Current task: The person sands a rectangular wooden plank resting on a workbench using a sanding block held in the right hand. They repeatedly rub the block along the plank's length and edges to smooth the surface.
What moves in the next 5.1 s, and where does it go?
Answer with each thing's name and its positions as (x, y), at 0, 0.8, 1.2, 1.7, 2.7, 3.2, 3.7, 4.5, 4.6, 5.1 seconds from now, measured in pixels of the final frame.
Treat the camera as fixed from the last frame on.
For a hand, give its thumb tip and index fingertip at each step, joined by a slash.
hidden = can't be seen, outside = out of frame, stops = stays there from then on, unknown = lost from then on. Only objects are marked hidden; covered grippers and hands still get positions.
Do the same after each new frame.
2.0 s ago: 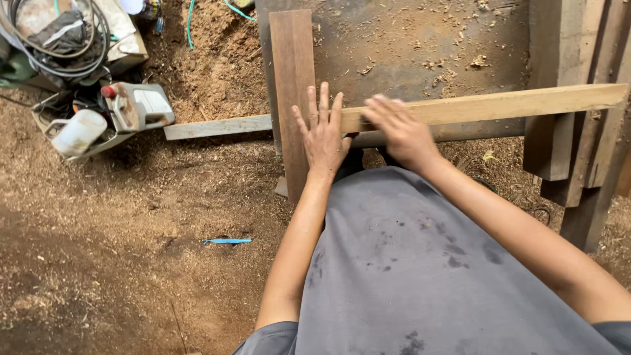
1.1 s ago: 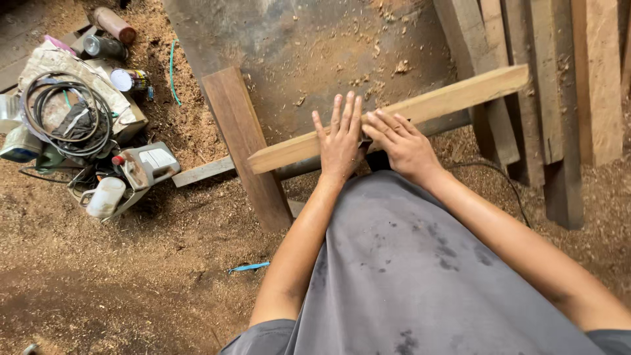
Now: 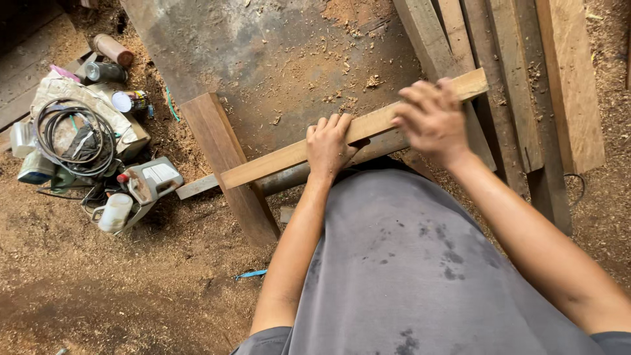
light brown wooden plank: (355, 129) (356, 129) (356, 126) (355, 129) (349, 111) (354, 129) (352, 136) (350, 139) stops
dark folded sandpaper: hidden hidden hidden hidden (413, 96) (379, 109) hidden hidden hidden (369, 122)
left hand: (363, 144)/(349, 121) (366, 147)/(348, 121) (360, 146)/(346, 119) (363, 146)/(345, 121) (370, 148)/(349, 87) (351, 153)/(358, 104) (346, 157)/(355, 111) (365, 164)/(358, 110) stops
right hand: (400, 117)/(406, 109) (406, 118)/(411, 114) (374, 120)/(386, 114) (376, 111)/(389, 108) (395, 100)/(404, 94) (380, 115)/(381, 100) (390, 118)/(379, 115) (403, 110)/(396, 106) (375, 133)/(362, 129) (380, 122)/(375, 118)

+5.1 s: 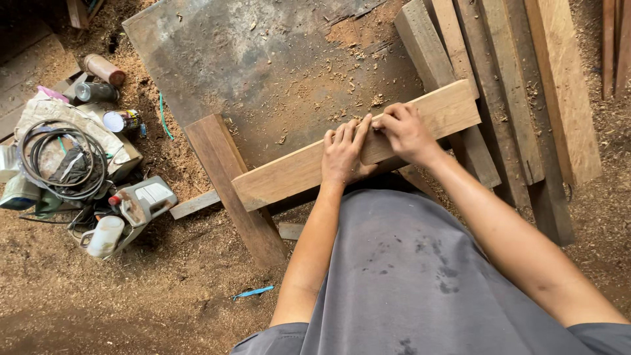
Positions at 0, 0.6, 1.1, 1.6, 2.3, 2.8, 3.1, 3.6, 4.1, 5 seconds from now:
dark folded sandpaper: (378, 128) (403, 117) (420, 106) (428, 99) (403, 120) (431, 105) (387, 128) (407, 121) (435, 115) (418, 133)
left hand: (372, 166)/(367, 114) (372, 168)/(366, 115) (373, 170)/(369, 117) (375, 168)/(370, 115) (373, 168)/(367, 115) (373, 169)/(367, 116) (372, 169)/(369, 116) (369, 169)/(375, 127) (372, 167)/(380, 128) (374, 168)/(382, 127)
right hand: (388, 129)/(383, 125) (399, 122)/(403, 107) (413, 106)/(419, 96) (420, 96)/(426, 92) (400, 121)/(406, 113) (424, 104)/(432, 100) (389, 127)/(389, 122) (413, 118)/(414, 117) (432, 114)/(433, 113) (418, 132)/(418, 130)

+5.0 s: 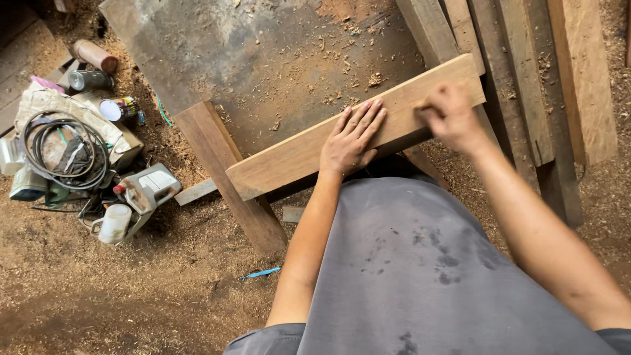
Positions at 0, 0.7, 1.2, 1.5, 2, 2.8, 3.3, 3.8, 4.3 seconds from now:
dark folded sandpaper: (422, 112) (434, 111) (430, 119) (442, 114) (444, 106) (457, 100) (426, 115) (395, 124) (393, 125)
right hand: (422, 112)/(423, 109) (428, 114)/(429, 114) (423, 117)/(425, 116) (444, 115)/(445, 110) (446, 112)/(442, 107) (452, 101)/(455, 101) (420, 116)/(420, 110) (400, 126)/(398, 120) (396, 128)/(395, 123)

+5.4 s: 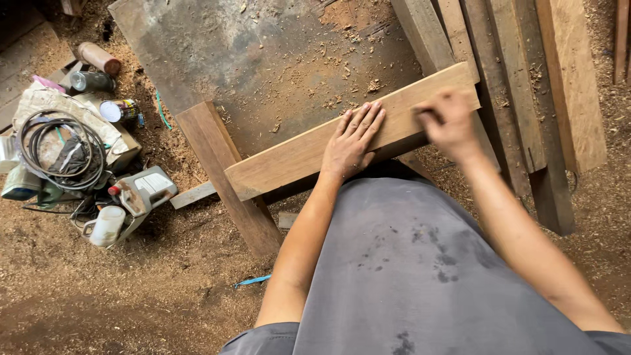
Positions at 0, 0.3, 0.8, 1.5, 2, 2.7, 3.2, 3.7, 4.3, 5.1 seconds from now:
dark folded sandpaper: (424, 115) (442, 96) (457, 85) (424, 100) (471, 78) (401, 120) (410, 113) (422, 87) (435, 80) (459, 86)
right hand: (420, 117)/(420, 108) (436, 102)/(438, 94) (439, 95)/(440, 97) (416, 112)/(409, 107) (454, 87)/(452, 71) (396, 138)/(392, 129) (401, 131)/(398, 128) (422, 99)/(418, 98) (425, 83)/(427, 78) (447, 86)/(448, 84)

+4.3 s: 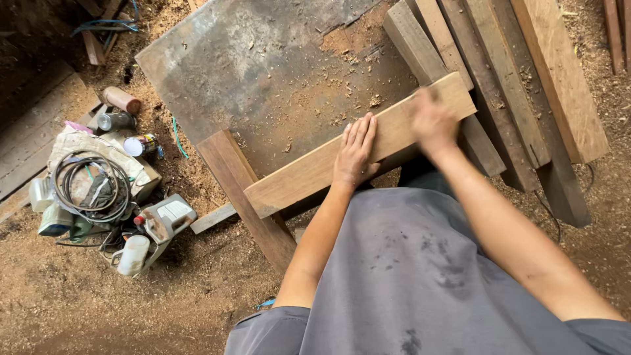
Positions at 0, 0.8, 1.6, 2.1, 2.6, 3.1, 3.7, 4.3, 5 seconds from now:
dark folded sandpaper: (424, 98) (447, 101) (439, 103) (404, 116) (370, 138) (367, 143) (394, 112) (420, 108) (398, 106)
left hand: (375, 165)/(373, 118) (375, 169)/(371, 121) (374, 170)/(361, 121) (371, 171)/(357, 124) (359, 165)/(352, 123) (356, 164)/(346, 124) (365, 172)/(344, 127) (368, 168)/(345, 125) (364, 166)/(334, 124)
right hand: (415, 100)/(417, 96) (436, 101)/(436, 99) (432, 114)/(436, 116) (401, 130)/(398, 115) (375, 153)/(367, 146) (375, 151)/(366, 146) (402, 126)/(390, 113) (412, 116)/(410, 102) (402, 125)/(395, 125)

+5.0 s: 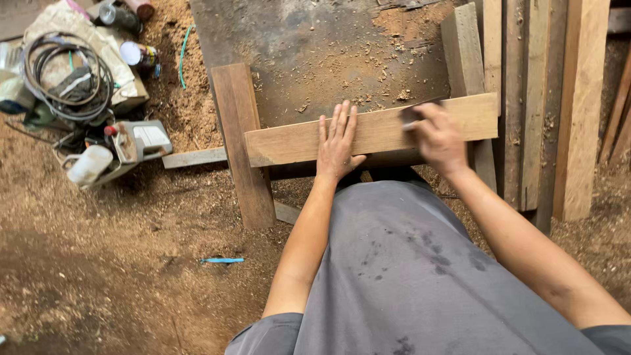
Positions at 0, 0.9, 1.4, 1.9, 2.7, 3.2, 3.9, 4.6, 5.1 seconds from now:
dark folded sandpaper: (420, 113) (420, 101) (402, 115) (369, 128) (384, 126) (398, 117) (406, 123) (360, 136) (353, 125)
left hand: (363, 161)/(352, 108) (341, 162)/(346, 113) (342, 163)/(345, 116) (341, 163)/(344, 115) (346, 165)/(346, 117) (348, 166)/(346, 118) (344, 163)/(348, 118) (345, 161)/(344, 120) (344, 165)/(328, 125)
right hand: (417, 133)/(410, 130) (408, 113)/(407, 113) (391, 126)/(388, 115) (370, 143)/(367, 140) (383, 141)/(383, 137) (393, 132)/(393, 129) (400, 136)/(402, 133) (367, 142)/(371, 138) (353, 139)/(355, 133)

